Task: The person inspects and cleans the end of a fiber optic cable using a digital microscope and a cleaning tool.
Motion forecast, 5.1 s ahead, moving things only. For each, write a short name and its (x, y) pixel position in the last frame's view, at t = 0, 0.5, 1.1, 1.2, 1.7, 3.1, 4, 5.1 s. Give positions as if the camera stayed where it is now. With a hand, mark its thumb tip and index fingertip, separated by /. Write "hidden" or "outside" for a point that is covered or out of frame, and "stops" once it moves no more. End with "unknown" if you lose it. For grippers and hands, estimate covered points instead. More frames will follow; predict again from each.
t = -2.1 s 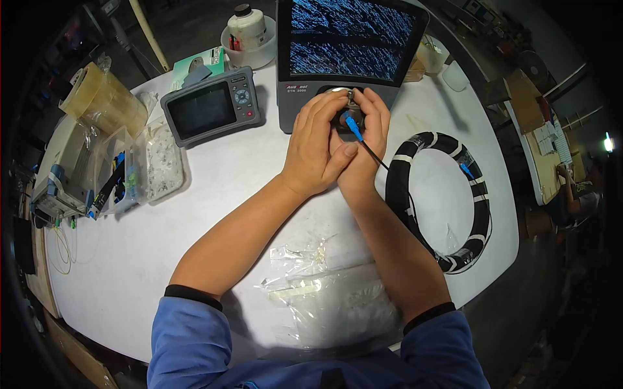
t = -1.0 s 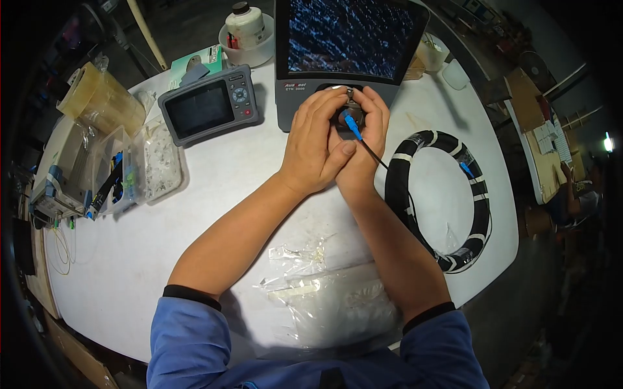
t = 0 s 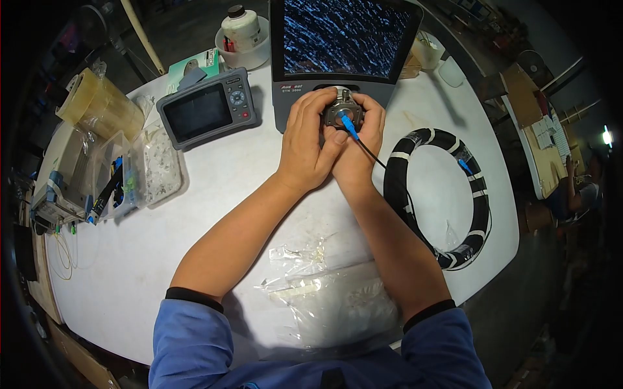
left hand: (349, 133)/(332, 94) (339, 127)/(323, 98) (316, 105)/(343, 113) (315, 105)/(341, 112) (314, 103)/(340, 109) (314, 103)/(347, 113) (313, 111)/(323, 121) (352, 142)/(340, 104)

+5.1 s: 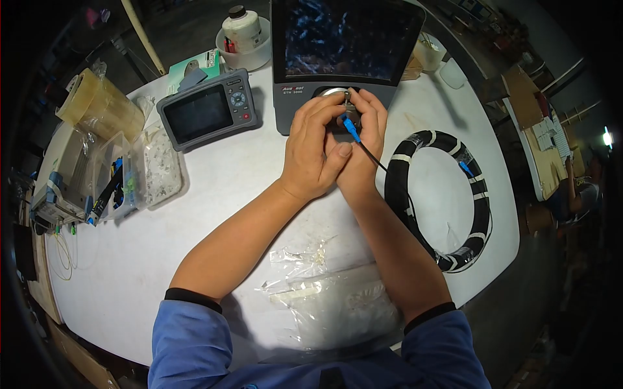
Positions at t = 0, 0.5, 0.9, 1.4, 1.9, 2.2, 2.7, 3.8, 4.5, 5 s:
left hand: (354, 144)/(341, 106) (348, 135)/(334, 100) (346, 134)/(332, 102) (346, 134)/(333, 102) (346, 134)/(333, 102) (348, 135)/(333, 99) (354, 142)/(338, 99) stops

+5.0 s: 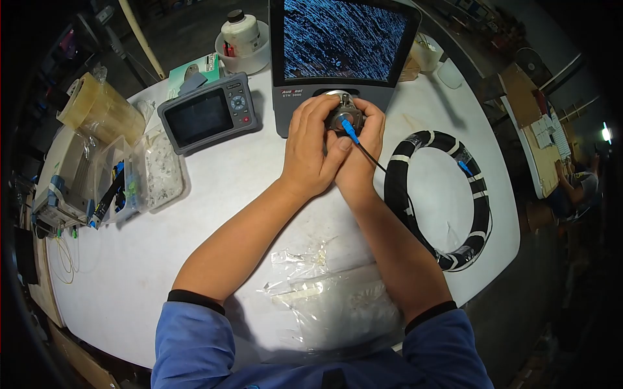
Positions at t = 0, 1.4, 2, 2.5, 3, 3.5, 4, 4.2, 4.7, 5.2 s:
left hand: (353, 140)/(336, 100) (349, 99)/(342, 95) (347, 99)/(342, 95) unknown

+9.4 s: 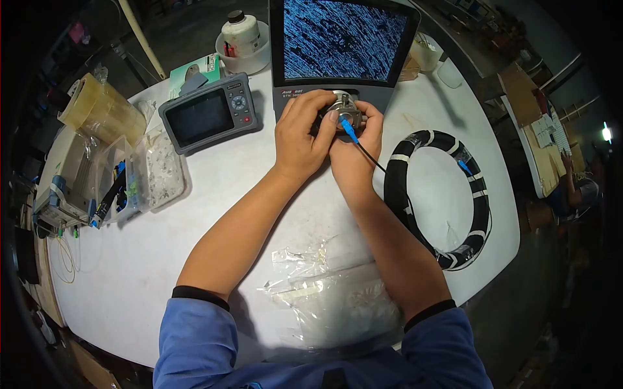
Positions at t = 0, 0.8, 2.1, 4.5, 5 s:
black fiber optic cable end with blue connector: (349, 130) (349, 141) (374, 288) hidden hidden
right hand: (329, 121)/(353, 107) (342, 147)/(344, 129) (367, 291)/(373, 285) unknown

